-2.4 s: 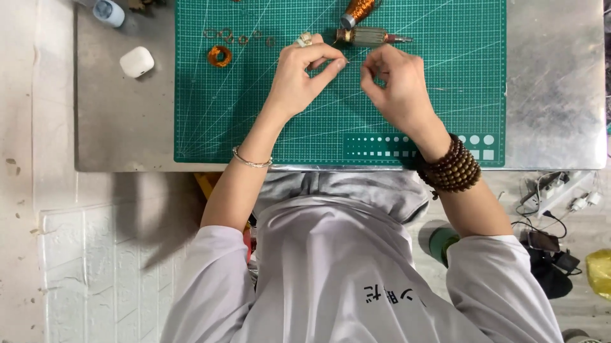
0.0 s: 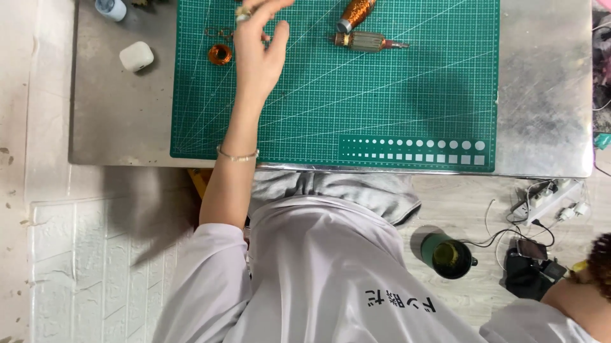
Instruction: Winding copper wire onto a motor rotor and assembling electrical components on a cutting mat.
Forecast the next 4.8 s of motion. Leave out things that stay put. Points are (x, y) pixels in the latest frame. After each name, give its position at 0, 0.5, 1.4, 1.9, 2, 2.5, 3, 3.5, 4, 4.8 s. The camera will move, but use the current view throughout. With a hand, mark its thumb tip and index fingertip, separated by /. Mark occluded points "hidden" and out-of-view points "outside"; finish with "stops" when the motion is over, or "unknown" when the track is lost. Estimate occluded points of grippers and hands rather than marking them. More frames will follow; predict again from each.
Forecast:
thin strand of copper wire: hidden (394, 154) (368, 154) (370, 156) (368, 161) (362, 165) (348, 164) (355, 167) (359, 166) (354, 166)
left hand: (289, 24)/(298, 4) (393, 172)/(399, 150) (358, 154)/(365, 152) (360, 160)/(363, 162) (359, 169)/(363, 176) (350, 157)/(344, 172) (335, 164)/(340, 170) (338, 166)/(343, 175) (344, 171)/(352, 170) (341, 177)/(350, 178)

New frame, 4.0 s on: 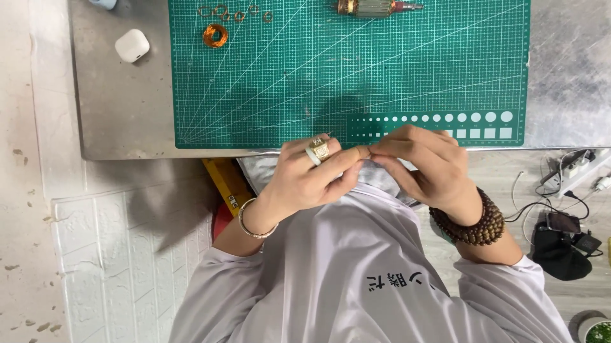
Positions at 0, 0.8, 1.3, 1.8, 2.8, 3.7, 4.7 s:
motor rotor with metal shaft: (373, 7) (373, 7) (373, 7) (373, 7) (373, 7) (394, 115) (358, 128)
thin strand of copper wire: (369, 152) (364, 152) (360, 149) (357, 157) (319, 107) (354, 101) (330, 99)
left hand: (352, 159)/(361, 157) (349, 165)/(360, 165) (350, 150)/(344, 161) (335, 151)/(326, 169) (304, 117)/(315, 107) (342, 110)/(350, 104) (317, 103)/(325, 101)
right hand: (368, 159)/(368, 148) (403, 134)/(402, 136) (374, 161)/(375, 141) (387, 142)/(390, 144) (374, 29)/outside (388, 133)/(377, 98) (368, 130)/(344, 111)

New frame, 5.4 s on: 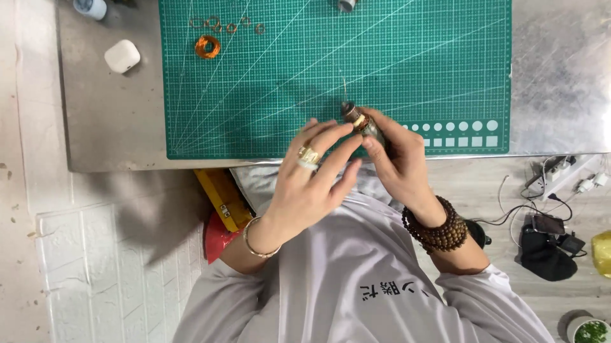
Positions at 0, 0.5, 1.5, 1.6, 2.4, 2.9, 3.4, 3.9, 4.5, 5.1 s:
motor rotor with metal shaft: (370, 131) (366, 133) (366, 136) (364, 137) (406, 67) (406, 53) (440, 43) stops
thin strand of copper wire: (345, 93) (348, 135) (351, 136) (351, 141) (326, 119) (354, 108) (347, 110) (360, 111) (342, 117) hidden
left hand: (357, 160)/(360, 140) (346, 141)/(348, 135) (343, 144)/(350, 136) (346, 146)/(347, 140) (319, 118)/(318, 117) (349, 104)/(346, 107) (338, 121)/(338, 118) (334, 113)/(334, 118) (336, 117)/(332, 117) (321, 130)/(323, 131)
right hand: (364, 137)/(360, 108) (359, 136)/(351, 115) (355, 143)/(353, 117) (354, 145)/(352, 119) (398, 79)/(413, 53) (395, 81)/(425, 39) (359, 108)/(354, 103) (399, 98)/(400, 104) (351, 126)/(347, 116) (389, 131)/(382, 135)

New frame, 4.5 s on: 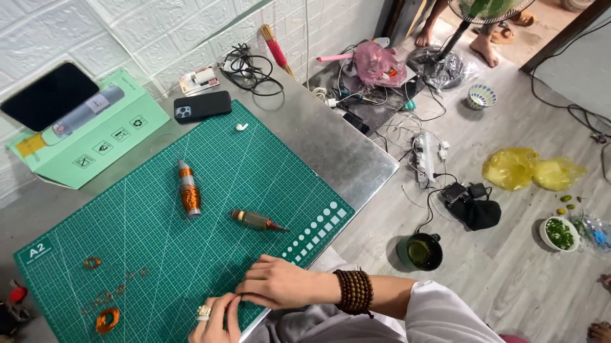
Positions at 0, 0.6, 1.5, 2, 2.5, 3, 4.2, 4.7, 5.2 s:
left hand: (235, 296)/(234, 296) (227, 321)/(231, 317) (241, 332)/(233, 327) (289, 327)/(268, 328) (280, 333)/(271, 324) (282, 337)/(271, 327) outside/(199, 332) outside outside
right hand: (243, 301)/(239, 294) (264, 289)/(265, 292) (281, 241)/(284, 239) (280, 239)/(284, 236) (280, 243)/(279, 241) (280, 242)/(276, 240) (284, 315)/(278, 320) (299, 253)/(301, 269) (307, 239)/(297, 247)

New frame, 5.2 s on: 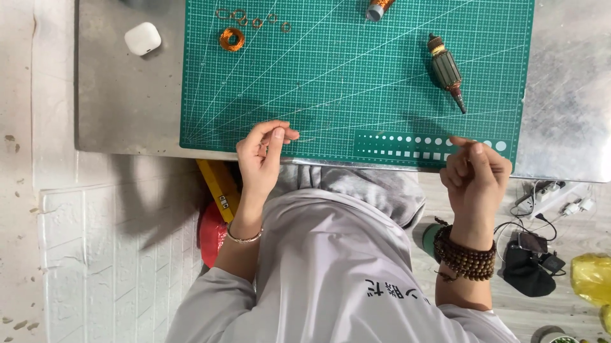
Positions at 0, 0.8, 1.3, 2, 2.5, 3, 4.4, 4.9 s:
motor rotor with metal shaft: (446, 70) (446, 70) (446, 70) (446, 70) (446, 70) (446, 70) (430, 173) (428, 119)
thin strand of copper wire: hidden hidden hidden (379, 168) (375, 158) (381, 160) (386, 152) (383, 149)
left hand: (280, 130)/(288, 125) (292, 124)/(299, 120) (322, 156)/(336, 156) (367, 171)/(373, 165) (359, 159)/(364, 158) (376, 161)/(377, 162) (372, 153)/(377, 155) (373, 152)/(374, 147)
right hand: (476, 143)/(454, 141) (367, 197)/(359, 198) (365, 201)/(349, 198) (388, 174)/(371, 179) (407, 169)/(411, 145) (382, 162)/(378, 165) (404, 179)/(399, 156) (402, 126)/(403, 113)

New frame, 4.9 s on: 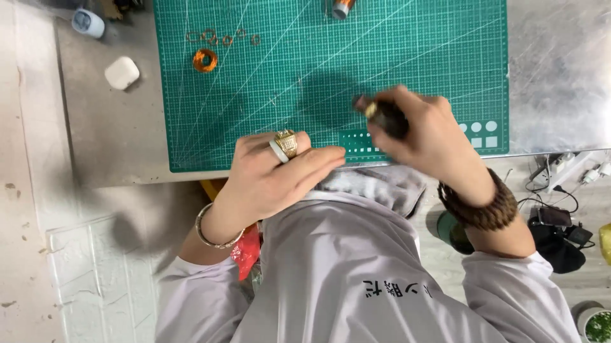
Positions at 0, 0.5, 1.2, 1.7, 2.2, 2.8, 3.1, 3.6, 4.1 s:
motor rotor with metal shaft: (387, 117) (404, 87) (397, 92) (397, 92) (397, 92) (451, 43) (433, 50) (409, 174) (405, 183)
thin strand of copper wire: (347, 153) (350, 151) (353, 149) (339, 131) (341, 131) (341, 131) (341, 127) (359, 154) (358, 168)
left hand: (338, 157)/(338, 153) (334, 129)/(334, 127) (345, 151)/(347, 150) (334, 135)/(334, 130) (338, 132)/(336, 132) (336, 132)/(336, 132) (333, 129)/(335, 130) (350, 154)/(351, 152) (349, 158)/(345, 165)
right hand: (374, 124)/(373, 110) (387, 88)/(399, 65) (353, 154)/(353, 154) (398, 181)/(382, 193) outside (424, 68)/(453, 24) (419, 66)/(434, 45) (386, 174)/(383, 149) (386, 187)/(386, 158)

